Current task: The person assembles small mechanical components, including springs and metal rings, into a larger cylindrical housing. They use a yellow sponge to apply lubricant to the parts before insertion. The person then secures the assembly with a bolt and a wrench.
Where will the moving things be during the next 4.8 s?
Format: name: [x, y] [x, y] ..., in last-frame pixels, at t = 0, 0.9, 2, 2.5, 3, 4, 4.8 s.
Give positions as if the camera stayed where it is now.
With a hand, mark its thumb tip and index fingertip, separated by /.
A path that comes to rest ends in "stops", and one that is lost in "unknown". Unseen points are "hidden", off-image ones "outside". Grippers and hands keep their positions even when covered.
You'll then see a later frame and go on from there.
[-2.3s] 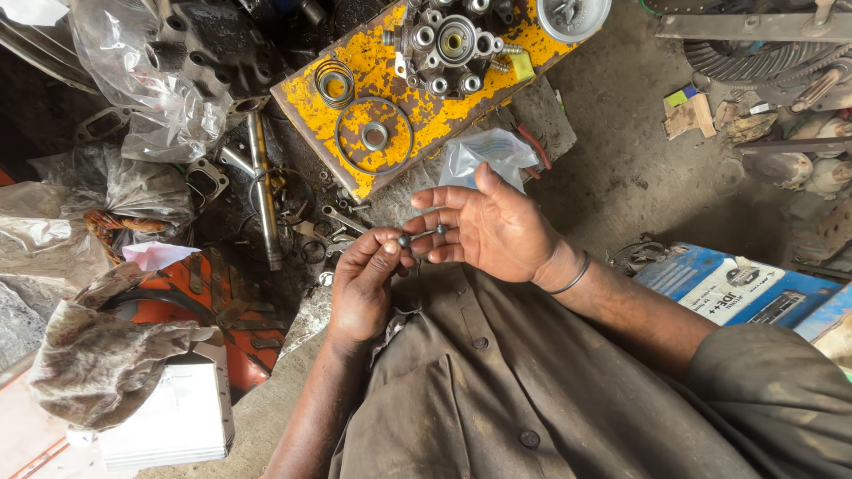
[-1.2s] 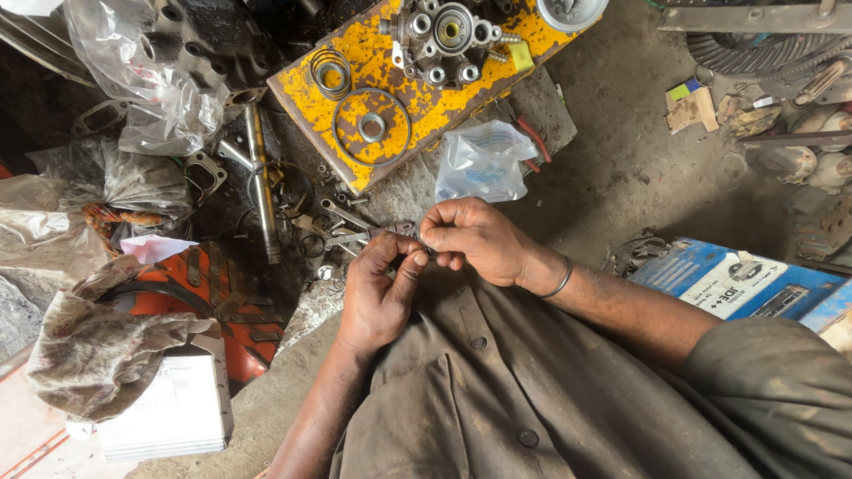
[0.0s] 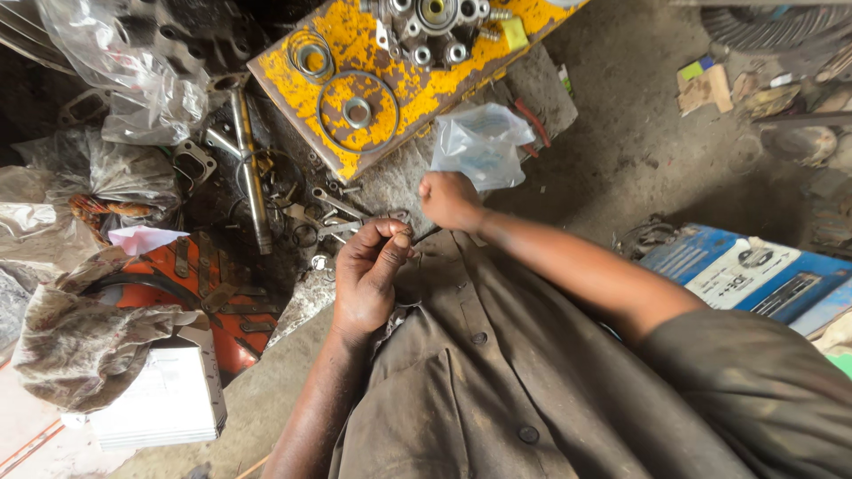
small metal valve stem with black rubber end: [411, 242] [413, 226] [435, 247] [439, 253] [446, 256] [450, 258] [454, 249]
left hand: [403, 241]/[407, 235] [405, 224]/[408, 218] [439, 258]/[435, 246] [438, 263]/[435, 253] [436, 270]/[438, 254] [443, 265]/[442, 249] [444, 261]/[443, 245]
right hand: [421, 193]/[422, 192] [490, 213]/[480, 207] [454, 256]/[455, 244] [452, 259]/[451, 249] [453, 262]/[455, 251] [464, 253]/[459, 247] [462, 250]/[456, 239]

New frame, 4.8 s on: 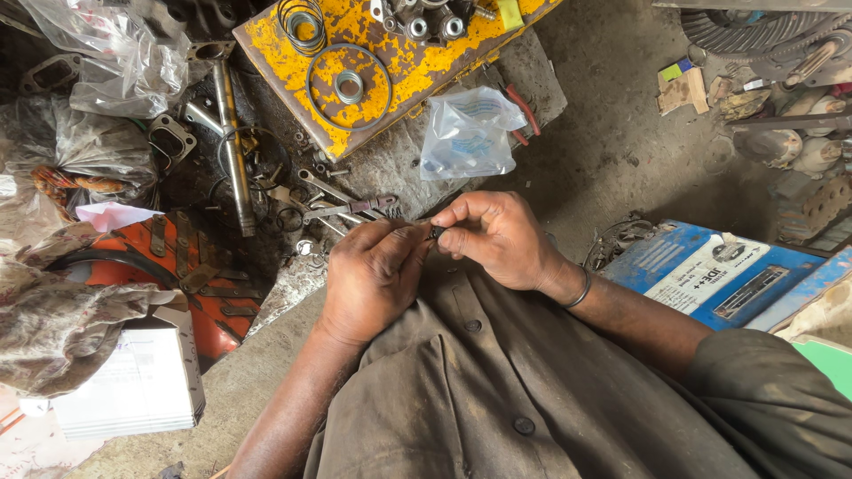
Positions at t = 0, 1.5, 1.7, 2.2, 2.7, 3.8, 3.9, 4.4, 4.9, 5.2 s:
small metal valve stem with black rubber end: [435, 234] [435, 235] [436, 234] [438, 239] [437, 242] [427, 261] [429, 265] [455, 260] [474, 248] [475, 247]
small steel coil spring: hidden hidden hidden hidden hidden [430, 267] [432, 271] [456, 268] [475, 254] [476, 253]
left hand: [425, 244]/[425, 227] [429, 247]/[426, 231] [430, 247]/[426, 232] [431, 251]/[425, 238] [431, 254]/[426, 238] [412, 267]/[415, 253] [414, 272]/[416, 258] [442, 265]/[444, 253] [460, 254]/[459, 246] [461, 254]/[457, 245]
right hand: [444, 236]/[438, 226] [444, 234]/[442, 233] [445, 234]/[439, 226] [450, 235]/[442, 229] [445, 238]/[442, 235] [436, 257]/[434, 244] [442, 258]/[442, 248] [471, 258]/[475, 254] [485, 236]/[480, 233] [486, 235]/[478, 232]

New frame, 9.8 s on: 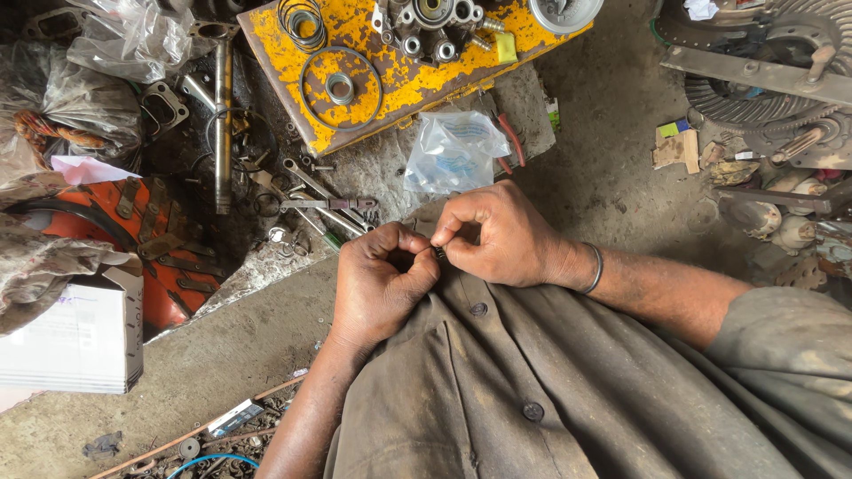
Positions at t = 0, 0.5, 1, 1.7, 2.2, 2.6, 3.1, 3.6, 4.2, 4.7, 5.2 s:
small metal valve stem with black rubber end: [439, 253] [439, 258] [426, 250] [409, 238] [402, 238] [400, 249] [391, 266] [386, 272] [385, 272] [389, 281] [390, 287]
small steel coil spring: [441, 262] [440, 264] [428, 252] [410, 236] [403, 238] [399, 250] [390, 269] [385, 276] [385, 279] [388, 286] [389, 291]
left hand: [430, 257]/[427, 258] [428, 265]/[425, 267] [421, 263]/[416, 265] [400, 251]/[404, 243] [391, 248]/[402, 236] [389, 250]/[398, 242] [379, 268]/[392, 253] [379, 272]/[391, 260] [377, 274]/[388, 258] [380, 277]/[390, 265] [382, 284]/[385, 276]
right hand: [450, 238]/[444, 239] [449, 248]/[448, 241] [444, 251]/[440, 248] [422, 240]/[418, 234] [413, 241]/[413, 228] [406, 252]/[406, 236] [402, 264]/[399, 254] [397, 266]/[398, 260] [397, 270]/[398, 259] [403, 270]/[403, 267] [402, 275]/[403, 273]

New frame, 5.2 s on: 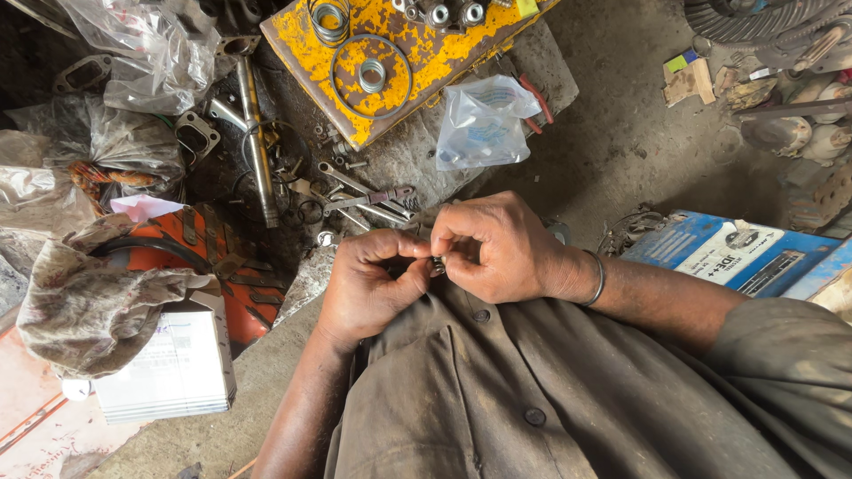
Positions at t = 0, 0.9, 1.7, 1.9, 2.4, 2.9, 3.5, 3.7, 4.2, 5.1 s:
small metal valve stem with black rubber end: [437, 265] hidden [446, 221] [460, 189] [550, 75] [573, 50] [613, 35] [598, 61] [507, 174] [450, 219]
small steel coil spring: [437, 269] hidden [446, 221] hidden hidden hidden hidden hidden hidden hidden
round flanged metal housing cover: hidden hidden outside outside outside outside outside [530, 68] [469, 182] [431, 220]
left hand: [427, 264]/[428, 257] [431, 270]/[429, 268] [439, 227]/[431, 202] [454, 217]/[437, 165] [484, 69]/[484, 31] outside outside [537, 62]/[515, 56] [481, 190]/[468, 171] [432, 218]/[435, 214]
right hand: [447, 249]/[448, 247] [446, 258]/[448, 253] [455, 220]/[448, 214] [469, 195]/[464, 186] [553, 81]/[546, 78] [586, 72]/[576, 71] [614, 46]/[614, 32] [594, 71]/[601, 54] [508, 179]/[511, 161] [453, 226]/[449, 213]

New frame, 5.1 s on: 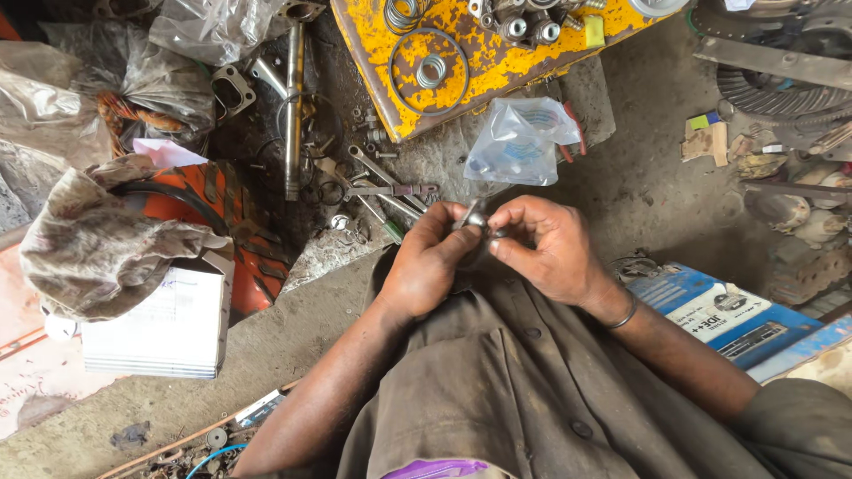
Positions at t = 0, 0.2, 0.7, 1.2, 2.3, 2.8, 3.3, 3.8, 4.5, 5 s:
small metal valve stem with black rubber end: [493, 233] [487, 231] [492, 230] [492, 237] [497, 259] [504, 267] [508, 265] [512, 265] [504, 237] [487, 220]
round flanged metal housing cover: [470, 229] [457, 220] [470, 221] [470, 225] [477, 242] [480, 246] [481, 246] [480, 247] [486, 254] [475, 256]
left hand: [473, 228]/[475, 224] [467, 229]/[464, 219] [479, 230]/[473, 223] [480, 232]/[472, 218] [487, 248]/[485, 230] [493, 253]/[492, 230] [497, 254]/[491, 230] [494, 252]/[487, 232] [488, 235]/[484, 236] [472, 226]/[484, 230]
right hand: [494, 241]/[493, 227] [491, 238]/[493, 226] [490, 239]/[497, 222] [489, 246]/[496, 229] [512, 240]/[527, 226] [527, 248]/[538, 228] [530, 247]/[540, 232] [528, 244]/[539, 239] [509, 231]/[512, 210] [498, 225]/[495, 209]

